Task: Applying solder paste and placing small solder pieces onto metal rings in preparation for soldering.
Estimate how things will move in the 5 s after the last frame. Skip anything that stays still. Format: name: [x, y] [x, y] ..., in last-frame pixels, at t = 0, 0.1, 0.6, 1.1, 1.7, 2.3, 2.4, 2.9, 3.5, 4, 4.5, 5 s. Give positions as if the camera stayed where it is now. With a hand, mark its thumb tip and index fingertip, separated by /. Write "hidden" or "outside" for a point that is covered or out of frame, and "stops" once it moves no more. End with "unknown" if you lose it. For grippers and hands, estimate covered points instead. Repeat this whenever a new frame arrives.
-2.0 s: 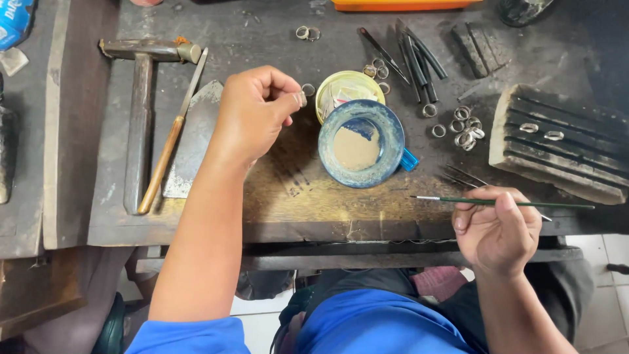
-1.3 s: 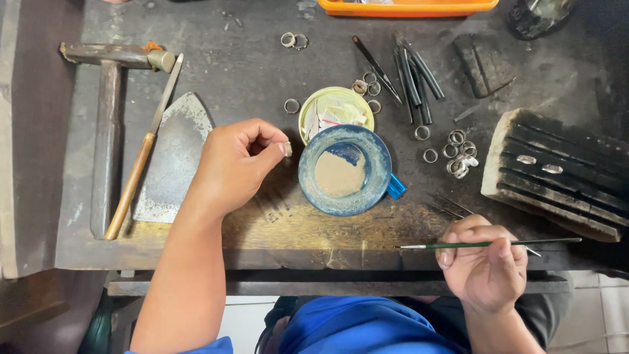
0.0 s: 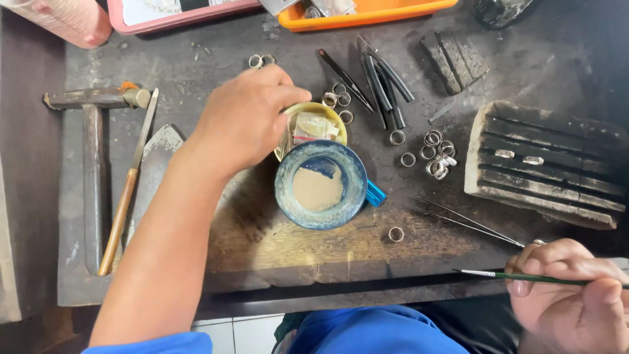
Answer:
thin green paintbrush: [560, 280] [558, 276] [548, 272] [489, 144] [379, 154] [394, 163] [386, 168] [398, 168] [423, 167] [436, 154] [436, 141] [415, 150]
small clear zip bag with red seal: [311, 129] [309, 130] [306, 110] [339, 153] [347, 176] [351, 177] [348, 185] [359, 167] [359, 168] [377, 159] [387, 140] [378, 149]
left hand: [279, 116]/[306, 100] [287, 130]/[311, 111] [287, 107]/[295, 111] [327, 155]/[317, 167] [352, 183]/[349, 179] [354, 185]/[349, 195] [354, 185]/[351, 191] [351, 176]/[349, 183] [352, 183]/[351, 185] [359, 171]/[357, 172] [355, 139]/[365, 144] [348, 137]/[357, 143]
right hand: [611, 285]/[551, 268] [606, 280]/[548, 266] [593, 274]/[545, 261] [456, 162]/[431, 141] [348, 158]/[360, 162] [347, 179]/[353, 165] [341, 184]/[370, 176] [363, 183]/[364, 164] [367, 183]/[377, 169] [390, 159]/[394, 150] [403, 146]/[398, 150] [398, 155]/[400, 169]

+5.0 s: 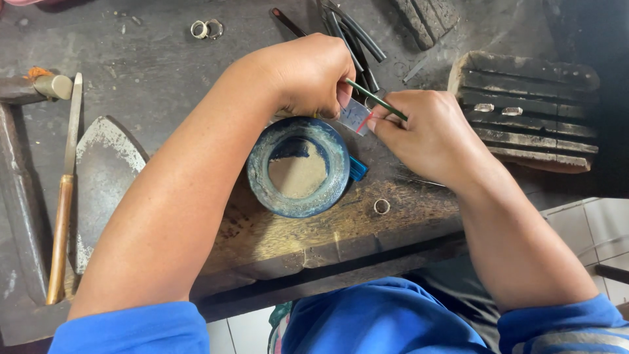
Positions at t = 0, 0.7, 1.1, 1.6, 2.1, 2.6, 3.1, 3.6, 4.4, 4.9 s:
thin green paintbrush: [396, 112] [400, 120] [401, 123] [402, 125] [407, 122] [415, 122] [413, 125] [419, 126] [506, 149] [408, 172]
small clear zip bag with red seal: [355, 116] [356, 116] [355, 118] [352, 116] [354, 115] [353, 111] [354, 114] [353, 113] [355, 115] [334, 164]
left hand: [320, 105]/[331, 112] [323, 107]/[330, 114] [323, 105]/[330, 114] [322, 103]/[329, 115] [319, 103]/[328, 116] [319, 105]/[330, 112] [319, 103]/[330, 115] [321, 105]/[330, 113] [342, 137]/[333, 137] [348, 182]/[344, 146]
right hand: [377, 120]/[382, 135] [383, 120]/[374, 98] [381, 123]/[372, 100] [383, 120]/[372, 100] [383, 119]/[373, 98] [390, 117]/[377, 98] [386, 122]/[376, 99] [392, 120]/[383, 100] [428, 109]/[423, 84] [364, 145]/[353, 152]

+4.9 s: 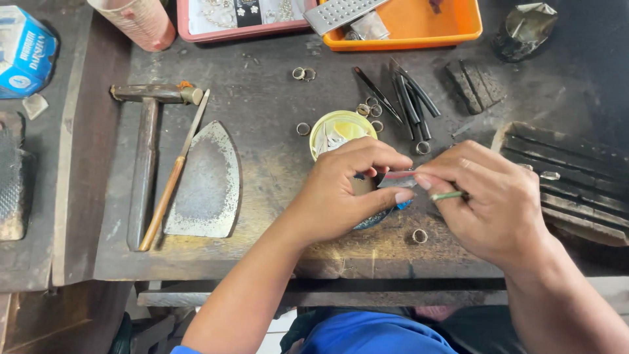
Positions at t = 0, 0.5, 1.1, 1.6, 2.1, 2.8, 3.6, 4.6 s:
thin green paintbrush: [458, 195] [462, 225] [427, 236] [459, 228] [485, 186] [487, 138] [494, 139] [488, 141]
patterned silver ring: [420, 236] [420, 236] [422, 239] [417, 244] [400, 196] [365, 162] stops
small clear zip bag with red seal: [397, 182] [295, 120] [276, 148] stops
left hand: [408, 195]/[410, 168] [300, 118]/[300, 121] [316, 158]/[308, 149] [411, 244]/[427, 231] [395, 190]/[403, 190] [357, 158]/[364, 156] [357, 160]/[360, 157] [359, 158]/[356, 162]
right hand: [426, 170]/[416, 174] [458, 215]/[437, 210] [433, 236]/[425, 231] [418, 236]/[411, 238] [459, 199]/[448, 205] [461, 145]/[449, 163] [452, 148]/[444, 146] [447, 150]/[438, 149]

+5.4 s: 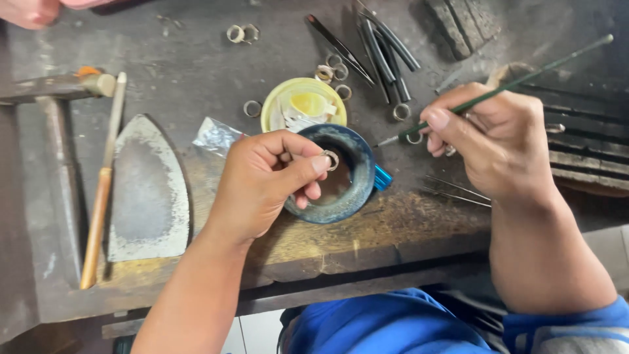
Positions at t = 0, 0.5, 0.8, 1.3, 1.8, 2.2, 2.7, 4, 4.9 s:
thin green paintbrush: [494, 91] [483, 84] [480, 86] [495, 83] [479, 109] [477, 112] [477, 112] [483, 114] [436, 128]
patterned silver ring: [329, 160] [346, 183] [346, 182] [345, 179] [346, 170] [346, 169] [346, 169] [342, 168] [272, 122]
left hand: [327, 164]/[323, 167] [343, 182]/[340, 187] [342, 181]/[339, 186] [343, 177]/[342, 182] [344, 169]/[341, 176] [343, 168]/[340, 176] [343, 167]/[340, 175] [340, 166]/[342, 173] [268, 122]/[273, 132]
right hand: [430, 115]/[427, 123] [432, 108]/[435, 114] [428, 110]/[433, 116] [439, 104]/[440, 113] [437, 124]/[434, 132] [431, 125]/[427, 129] [427, 125]/[424, 130] [442, 126]/[437, 130] [382, 145]/[387, 143]

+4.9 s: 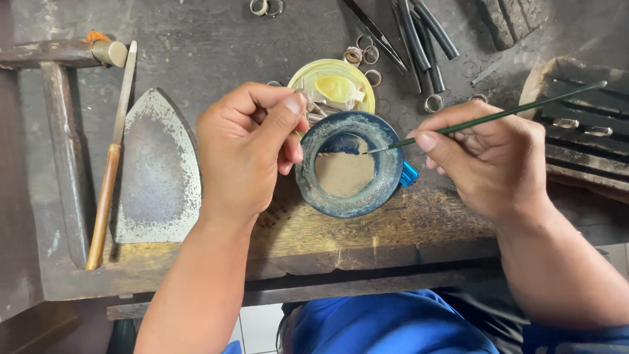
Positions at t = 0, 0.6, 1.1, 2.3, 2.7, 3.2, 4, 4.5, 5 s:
thin green paintbrush: [484, 119] [471, 121] [491, 122] [501, 149] [500, 149] [521, 142] [598, 97] outside outside
patterned silver ring: [305, 100] [307, 102] [329, 119] [343, 132] [344, 132] [344, 133] [370, 148] [467, 235] [543, 229]
left hand: [299, 100]/[304, 113] [303, 100]/[305, 111] [319, 120]/[323, 126] [336, 132]/[335, 141] [336, 132]/[335, 141] [337, 133]/[340, 140] [366, 148]/[363, 154] [461, 242]/[458, 236] [537, 244]/[535, 230]
right hand: [418, 135]/[424, 132] [407, 138]/[410, 131] [423, 137]/[422, 130] [434, 152]/[448, 135] [436, 151]/[451, 136] [463, 144]/[472, 132] [548, 99]/[509, 106] outside/[606, 233] [615, 253]/[607, 237]

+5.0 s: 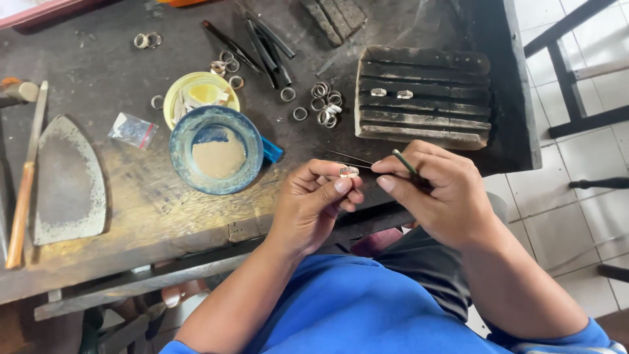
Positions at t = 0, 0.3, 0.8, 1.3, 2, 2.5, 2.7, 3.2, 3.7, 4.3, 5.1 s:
thin green paintbrush: [413, 172] [410, 167] [478, 116] [458, 92] [455, 95] [454, 100] [455, 101] [456, 96] [455, 102] [457, 102] [368, 224]
patterned silver ring: [349, 172] [361, 171] [432, 116] [429, 90] [430, 93] [431, 95] [431, 94] [433, 93] [433, 95] [434, 96] [426, 96]
left hand: [347, 185]/[344, 174] [357, 182]/[357, 171] [315, 200]/[316, 184] [286, 241]/[287, 229] [276, 246]/[278, 236] [275, 246]/[278, 238] [276, 244]/[279, 235] [279, 245]/[279, 233] [282, 250]/[278, 233] [283, 233]/[285, 224] [286, 203]/[287, 196]
right hand: [381, 176]/[376, 166] [370, 174]/[372, 159] [437, 117]/[445, 117] [440, 91]/[441, 86] [443, 94]/[442, 89] [447, 97]/[442, 87] [446, 97]/[444, 88] [447, 96]/[443, 87] [449, 97]/[445, 91] [451, 99]/[447, 88] [376, 206]/[355, 188]

